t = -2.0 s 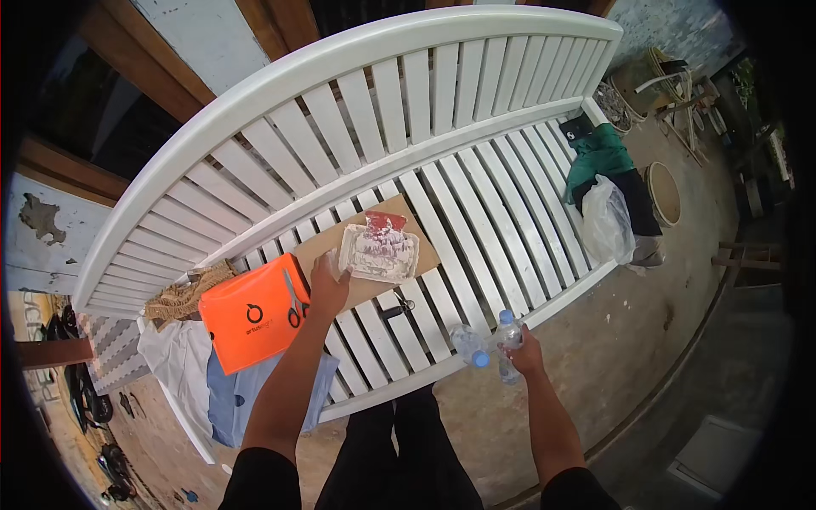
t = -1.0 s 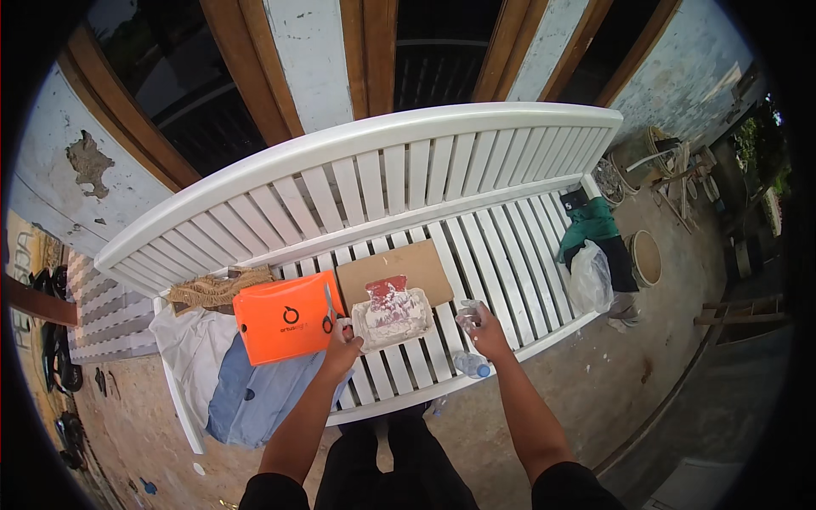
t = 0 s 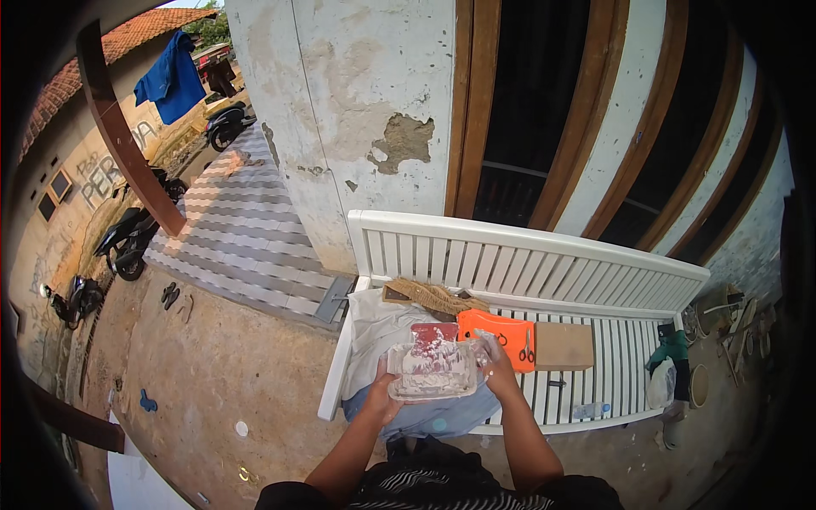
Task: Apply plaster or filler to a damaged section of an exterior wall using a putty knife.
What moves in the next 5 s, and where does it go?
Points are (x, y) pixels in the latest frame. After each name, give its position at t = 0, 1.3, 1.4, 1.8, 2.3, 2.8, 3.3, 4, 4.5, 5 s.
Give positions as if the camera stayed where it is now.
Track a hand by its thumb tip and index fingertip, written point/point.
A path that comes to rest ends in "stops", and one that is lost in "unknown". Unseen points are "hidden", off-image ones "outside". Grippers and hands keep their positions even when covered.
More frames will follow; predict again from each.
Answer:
plastic tray of white filler: (432, 371) (230, 289) (230, 285) (249, 246) (276, 210) (280, 195) (283, 188) (304, 182) (283, 187) (291, 185)
red putty knife: (435, 340) (250, 264) (249, 261) (266, 223) (291, 196) (283, 186) (300, 178) (334, 166) (309, 167) (288, 160)
left hand: (399, 378)/(396, 352) (211, 299)/(220, 279) (213, 293)/(222, 273) (232, 254)/(239, 239) (258, 219)/(263, 206) (263, 199)/(272, 188) (266, 193)/(276, 180) (280, 177)/(296, 176) (276, 170)/(302, 174) (277, 171)/(296, 172)
right hand: (473, 352)/(477, 333) (245, 277)/(256, 267) (244, 272)/(254, 266) (263, 235)/(271, 225) (292, 203)/(295, 197) (288, 191)/(290, 188) (298, 183)/(303, 183) (332, 171)/(339, 166) (309, 171)/(318, 165) (290, 162)/(296, 157)

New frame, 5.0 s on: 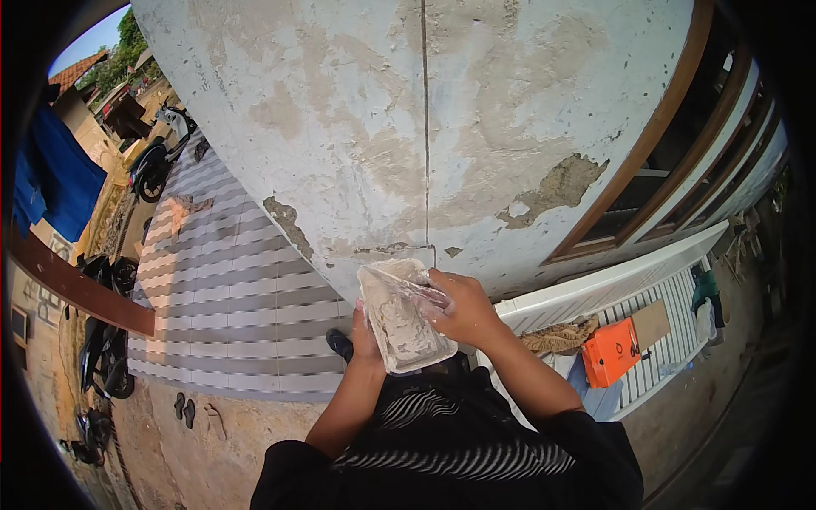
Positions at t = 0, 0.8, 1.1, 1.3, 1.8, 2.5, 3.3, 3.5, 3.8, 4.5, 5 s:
plastic tray of white filler: (407, 316) (398, 322) (392, 320) (392, 318) (382, 314) (393, 316) (400, 315) stops
red putty knife: (412, 291) (411, 266) (408, 264) (419, 255) (414, 280) (407, 272) (410, 256) (422, 248) (400, 268) (401, 265) (422, 261)
left hand: (360, 298)/(390, 281) (351, 312)/(381, 285) (340, 312)/(373, 282) (342, 310)/(374, 281) (334, 309)/(364, 281) (337, 299)/(372, 274) (348, 304)/(381, 278) (349, 302)/(383, 277) (359, 300)/(390, 279) (358, 299)/(393, 276) (355, 300)/(386, 278)
right hand: (423, 296)/(429, 281) (422, 281)/(425, 272) (419, 281)/(422, 272) (425, 274)/(427, 265) (428, 299)/(430, 285) (420, 293)/(414, 275) (424, 274)/(422, 257) (432, 269)/(431, 252) (416, 283)/(411, 262) (416, 277)/(411, 254) (431, 280)/(432, 265)

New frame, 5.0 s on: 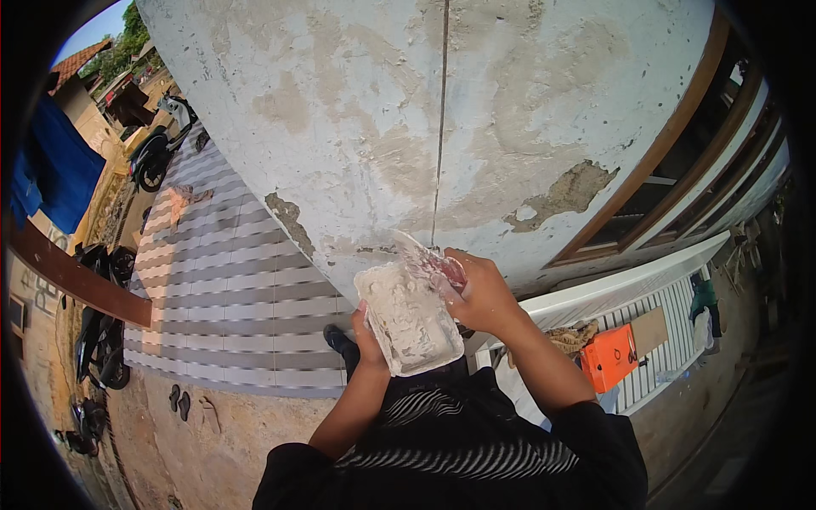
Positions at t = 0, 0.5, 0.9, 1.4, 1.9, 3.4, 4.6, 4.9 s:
plastic tray of white filler: (408, 317) (416, 322) (412, 318) (394, 303) (392, 302) hidden (421, 303) (423, 310)
red putty knife: (430, 265) (413, 265) (420, 260) (414, 266) (420, 273) (379, 283) (426, 242) (403, 262)
left hand: (358, 301)/(390, 280) (373, 303)/(403, 283) (370, 308)/(398, 280) (359, 309)/(380, 275) (351, 306)/(375, 272) unknown
right hand: (438, 285)/(439, 269) (426, 281)/(427, 261) (431, 280)/(435, 266) (429, 290)/(432, 276) (438, 292)/(439, 278) (401, 302)/(394, 277) (438, 264)/(438, 249) (419, 281)/(417, 262)

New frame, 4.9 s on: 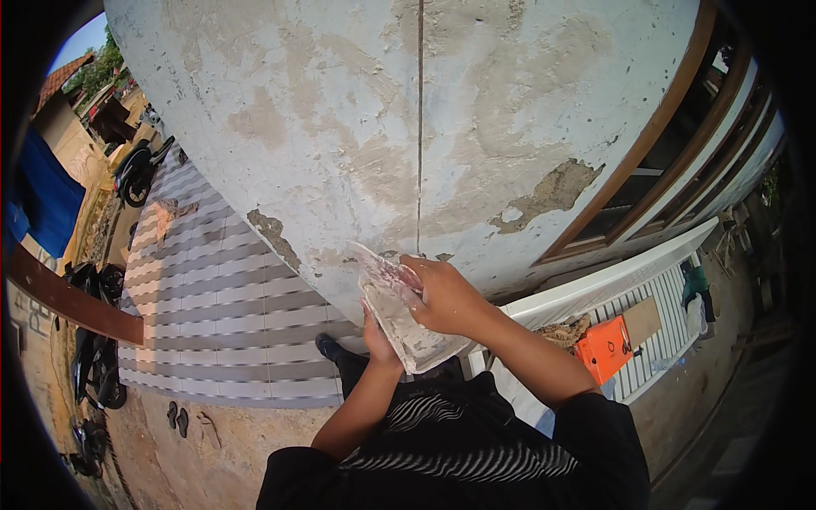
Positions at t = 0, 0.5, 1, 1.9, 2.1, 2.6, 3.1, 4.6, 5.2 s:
plastic tray of white filler: (412, 319) (415, 316) (397, 309) (407, 319) (410, 322) (394, 317) (385, 313) (399, 321) (398, 318)
red putty knife: (389, 274) (403, 265) (411, 262) (381, 276) (375, 286) (375, 302) (410, 264) (410, 256) (398, 299)
left hand: (362, 300)/(390, 277) (366, 305)/(397, 279) (351, 310)/(378, 277) (353, 295)/(388, 276) (357, 297)/(388, 277) (349, 300)/(378, 284) (330, 300)/(361, 273) (337, 308)/(379, 271) (339, 301)/(379, 272)
right hand: (407, 292)/(403, 273) (418, 283)/(420, 271) (424, 283)/(428, 270) (401, 292)/(391, 266) (390, 300)/(385, 273) (389, 324)/(376, 301) (419, 284)/(422, 267) (420, 274)/(415, 257) (418, 314)/(405, 298)

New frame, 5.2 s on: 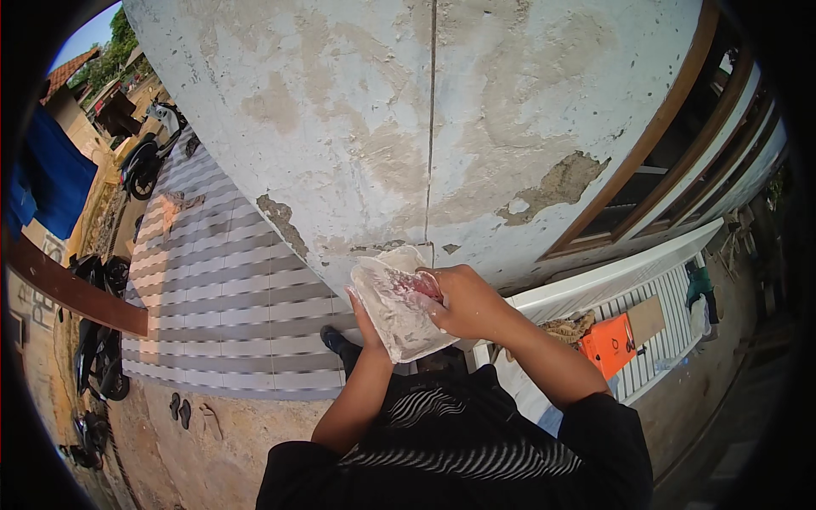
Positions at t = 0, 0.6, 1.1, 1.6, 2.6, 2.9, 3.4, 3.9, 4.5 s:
plastic tray of white filler: (404, 306) (409, 312) (402, 306) (406, 312) (400, 316) (406, 317) (398, 311) (410, 312) (385, 310)
red putty knife: (405, 284) (393, 256) (408, 260) (420, 254) (412, 267) (376, 287) (411, 269) (368, 292) (409, 283)
left hand: (346, 288)/(386, 260) (357, 288)/(388, 263) (348, 290)/(382, 260) (350, 294)/(384, 268) (344, 299)/(382, 271) (351, 299)/(383, 276) (341, 296)/(379, 267) (351, 296)/(387, 278) (327, 292)/(368, 262)
right hand: (425, 300)/(413, 284) (403, 273)/(402, 262) (418, 275)/(420, 265) (430, 271)/(432, 259) (424, 284)/(424, 269) (393, 308)/(387, 287) (422, 285)/(426, 274) (382, 311)/(378, 289) (421, 306)/(415, 294)

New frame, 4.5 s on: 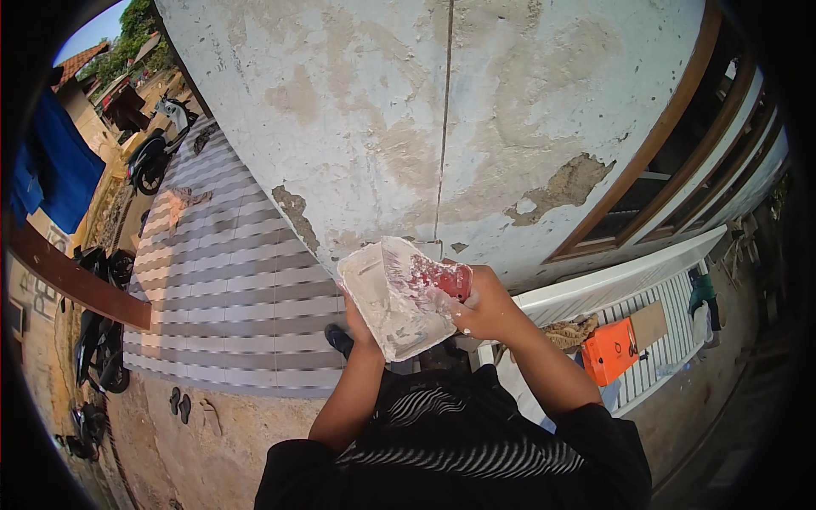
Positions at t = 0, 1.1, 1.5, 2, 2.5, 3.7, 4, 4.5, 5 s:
plastic tray of white filler: (395, 302) (396, 300) (412, 307) (408, 301) (404, 295) (402, 298) (418, 306) (406, 300) (418, 308)
red putty knife: (422, 274) (422, 262) (418, 256) (412, 273) (440, 239) (440, 255) (440, 254) (437, 248) (417, 256)
left hand: (339, 283)/(380, 255) (344, 284)/(379, 255) (358, 282)/(392, 256) (353, 281)/(386, 254) (349, 278)/(385, 249) (347, 282)/(380, 255) (361, 285)/(400, 261) (351, 282)/(386, 258) (362, 286)/(400, 262)
right hand: (434, 296)/(427, 285) (427, 282)/(421, 270) (429, 277)/(421, 260) (430, 279)/(424, 265) (441, 266)/(440, 254) (448, 278)/(445, 265) (448, 271)/(453, 261) (446, 272)/(448, 259) (430, 274)/(433, 260)

